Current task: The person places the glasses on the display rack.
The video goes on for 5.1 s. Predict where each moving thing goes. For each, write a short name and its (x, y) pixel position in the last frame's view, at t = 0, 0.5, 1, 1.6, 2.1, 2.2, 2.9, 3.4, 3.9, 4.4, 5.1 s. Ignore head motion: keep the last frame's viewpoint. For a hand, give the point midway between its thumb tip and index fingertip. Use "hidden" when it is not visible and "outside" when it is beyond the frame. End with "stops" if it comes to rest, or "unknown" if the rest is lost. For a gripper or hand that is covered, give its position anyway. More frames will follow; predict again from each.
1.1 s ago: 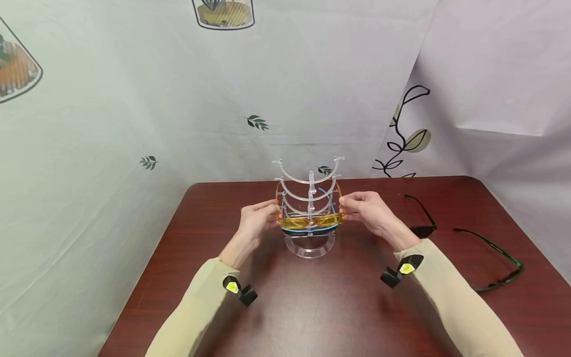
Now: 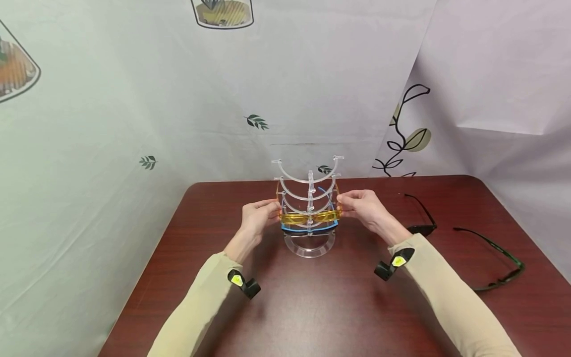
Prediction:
left hand: (275, 204) (275, 204) (274, 204) (274, 205) (274, 204) (274, 204) (273, 204) (273, 205) (269, 210) (267, 218) (275, 236)
right hand: (336, 200) (335, 200) (335, 200) (334, 202) (334, 201) (334, 201) (335, 201) (336, 202) (338, 203) (344, 207) (355, 216)

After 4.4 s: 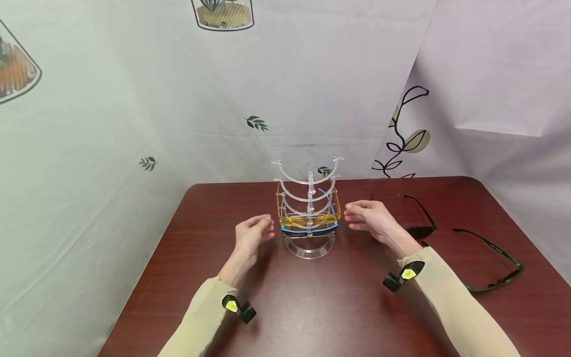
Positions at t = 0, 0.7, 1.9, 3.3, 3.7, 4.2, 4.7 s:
left hand: (267, 219) (275, 237) (319, 262) (376, 274) (390, 275) (404, 278) (412, 278)
right hand: (344, 208) (356, 217) (387, 229) (440, 236) (460, 233) (476, 233) (496, 232)

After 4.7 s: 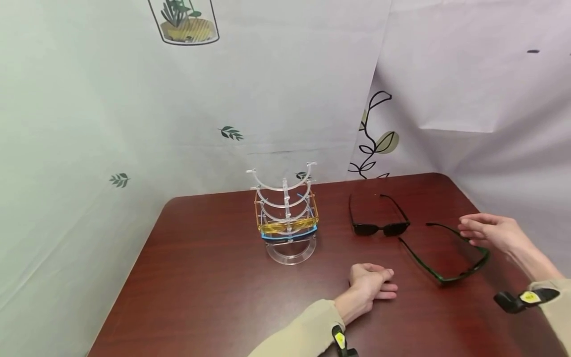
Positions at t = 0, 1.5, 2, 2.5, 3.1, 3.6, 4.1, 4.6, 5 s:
left hand: (390, 275) (412, 275) (417, 275) (421, 276) (431, 279) (436, 279) (435, 277) stops

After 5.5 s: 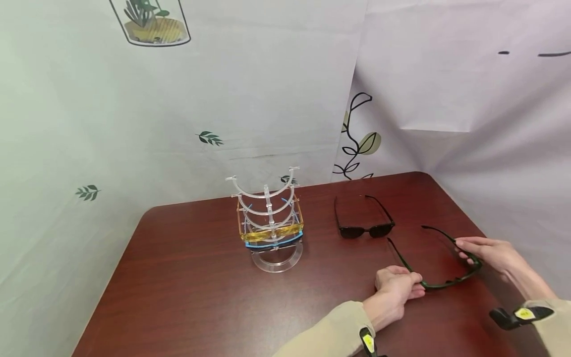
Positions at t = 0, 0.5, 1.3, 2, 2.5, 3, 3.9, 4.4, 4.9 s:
green-framed sunglasses: (456, 281) (449, 279) (431, 276) (417, 276) (405, 276) (396, 276) (380, 280) (371, 286) (358, 289)
left hand: (417, 279) (410, 274) (392, 266) (378, 264) (367, 264) (358, 264) (339, 267) (328, 273) (314, 277)
right hand: (455, 245) (452, 246) (450, 245) (440, 244) (431, 244) (421, 240) (406, 242) (396, 246) (384, 245)

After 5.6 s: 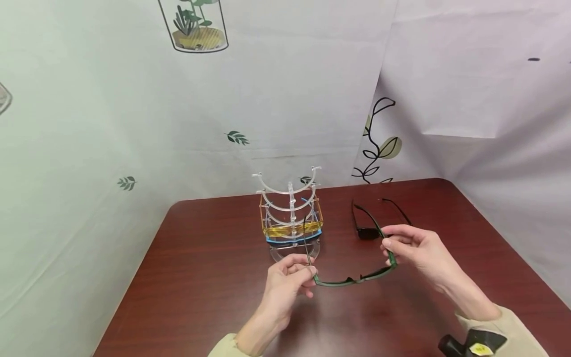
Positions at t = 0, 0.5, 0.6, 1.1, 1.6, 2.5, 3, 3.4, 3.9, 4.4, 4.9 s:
green-framed sunglasses: (356, 281) (339, 275) (335, 273) (323, 262) (314, 250) (302, 235) (298, 226) (296, 221) (295, 217) (294, 214) (294, 212)
left hand: (313, 270) (295, 265) (291, 264) (278, 254) (270, 242) (261, 226) (259, 217) (257, 211) (257, 208) (256, 205) (256, 203)
right hand: (381, 241) (362, 235) (360, 233) (347, 224) (339, 213) (326, 201) (322, 194) (320, 190) (319, 188) stops

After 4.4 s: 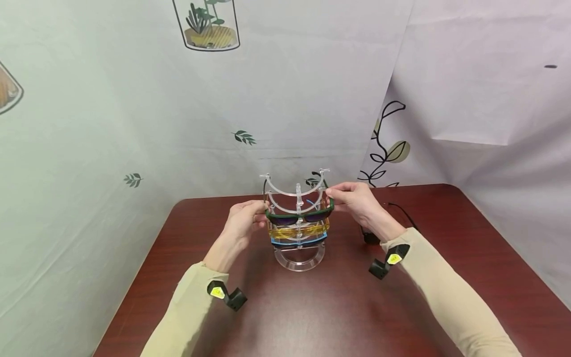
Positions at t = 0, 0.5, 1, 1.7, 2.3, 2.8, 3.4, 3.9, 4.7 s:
left hand: (262, 206) (263, 204) (263, 206) (263, 207) (263, 207) (263, 207) (260, 208) (251, 219) (293, 255)
right hand: (325, 192) (323, 190) (323, 191) (323, 192) (323, 193) (324, 193) (328, 193) (339, 202) (358, 220)

